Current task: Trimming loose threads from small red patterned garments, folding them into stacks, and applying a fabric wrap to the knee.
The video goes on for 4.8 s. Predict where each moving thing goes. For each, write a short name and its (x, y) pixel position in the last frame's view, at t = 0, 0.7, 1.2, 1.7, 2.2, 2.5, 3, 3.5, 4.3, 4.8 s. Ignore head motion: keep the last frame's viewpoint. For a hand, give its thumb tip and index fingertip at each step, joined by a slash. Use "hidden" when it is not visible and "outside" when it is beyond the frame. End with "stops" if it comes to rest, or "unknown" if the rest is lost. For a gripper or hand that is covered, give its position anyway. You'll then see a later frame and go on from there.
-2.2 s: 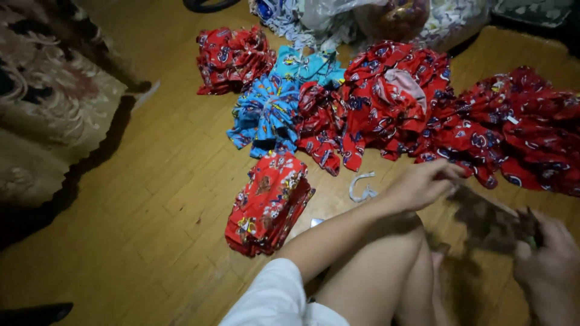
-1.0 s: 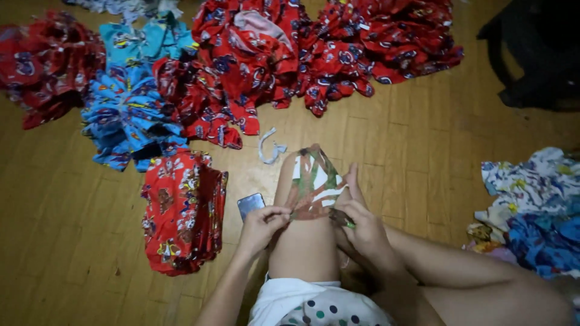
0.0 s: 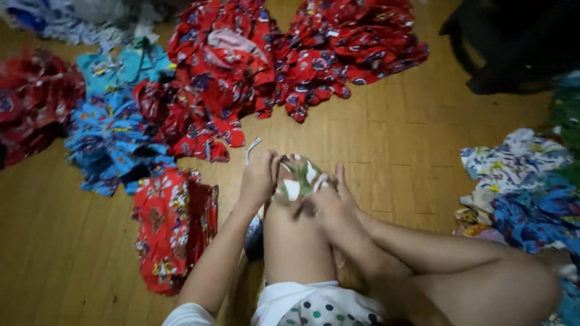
camouflage fabric piece: (297, 181) (295, 195) (299, 199) (298, 201) (295, 200) (295, 195) (294, 194) (291, 189) (290, 186) (291, 184)
green thread snips: (343, 229) (325, 274) (317, 264) (336, 248) (315, 271) (307, 254) (305, 247) (303, 240) (306, 234) (299, 231)
left hand: (282, 157)/(276, 160) (292, 235)/(286, 222) (303, 247)/(296, 234) (298, 253)/(289, 237) (287, 245)/(285, 237) (291, 254)/(290, 241) (291, 256)/(290, 243) (288, 253)/(287, 243) (282, 258)/(280, 248) (281, 269)/(279, 261)
right hand: (331, 175)/(301, 186) (324, 252)/(314, 254) (311, 225)/(313, 257) (310, 261)/(322, 240) (314, 238)/(302, 248) (301, 227)/(294, 241) (300, 219)/(297, 239) (299, 210)/(301, 233) (299, 206)/(293, 223) (294, 200)/(287, 216)

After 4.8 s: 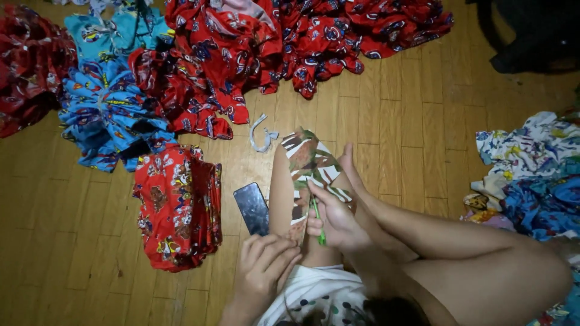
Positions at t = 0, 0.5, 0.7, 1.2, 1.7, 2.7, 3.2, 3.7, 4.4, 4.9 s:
camouflage fabric piece: (314, 168) (318, 178) (321, 176) (327, 175) stops
green thread snips: (316, 216) (320, 260) (320, 264) (322, 234) (318, 220) (316, 207) (316, 208) (316, 207) (316, 205) (303, 210)
narrow camouflage fabric strip: hidden hidden hidden (296, 225) (299, 214) (292, 205) (298, 222) (288, 221) (282, 231) (265, 224)
left hand: (299, 258)/(297, 249) (287, 227)/(289, 220) (296, 205)/(291, 198) (302, 213)/(304, 204) (301, 226)/(301, 215) (288, 234)/(288, 219) (293, 257)/(297, 241) (281, 259)/(284, 243) (269, 280)/(273, 264) (257, 263)/(256, 240)
right hand: (313, 183)/(303, 199) (300, 230)/(303, 234) (297, 238)/(297, 242) (322, 206)/(308, 219) (319, 190)/(316, 213) (316, 179)/(309, 195) (313, 177)/(308, 197) (313, 179)/(306, 195) (310, 172)/(311, 194) (298, 184)/(292, 202)

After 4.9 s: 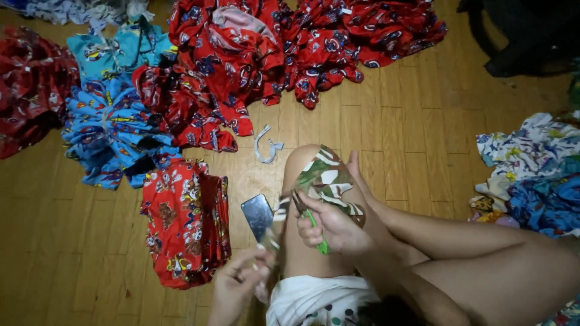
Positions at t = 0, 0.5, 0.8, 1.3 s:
camouflage fabric piece: (330, 183) (330, 183) (336, 181) (388, 198)
narrow camouflage fabric strip: (273, 235) (267, 241) (251, 252) (329, 221)
left hand: (266, 275)/(264, 252) (251, 289)/(251, 271) (238, 276)/(244, 262) (335, 231)/(344, 215)
right hand: (304, 194)/(299, 212) (301, 183)/(296, 203) (310, 185)/(308, 195) (417, 197)/(420, 195)

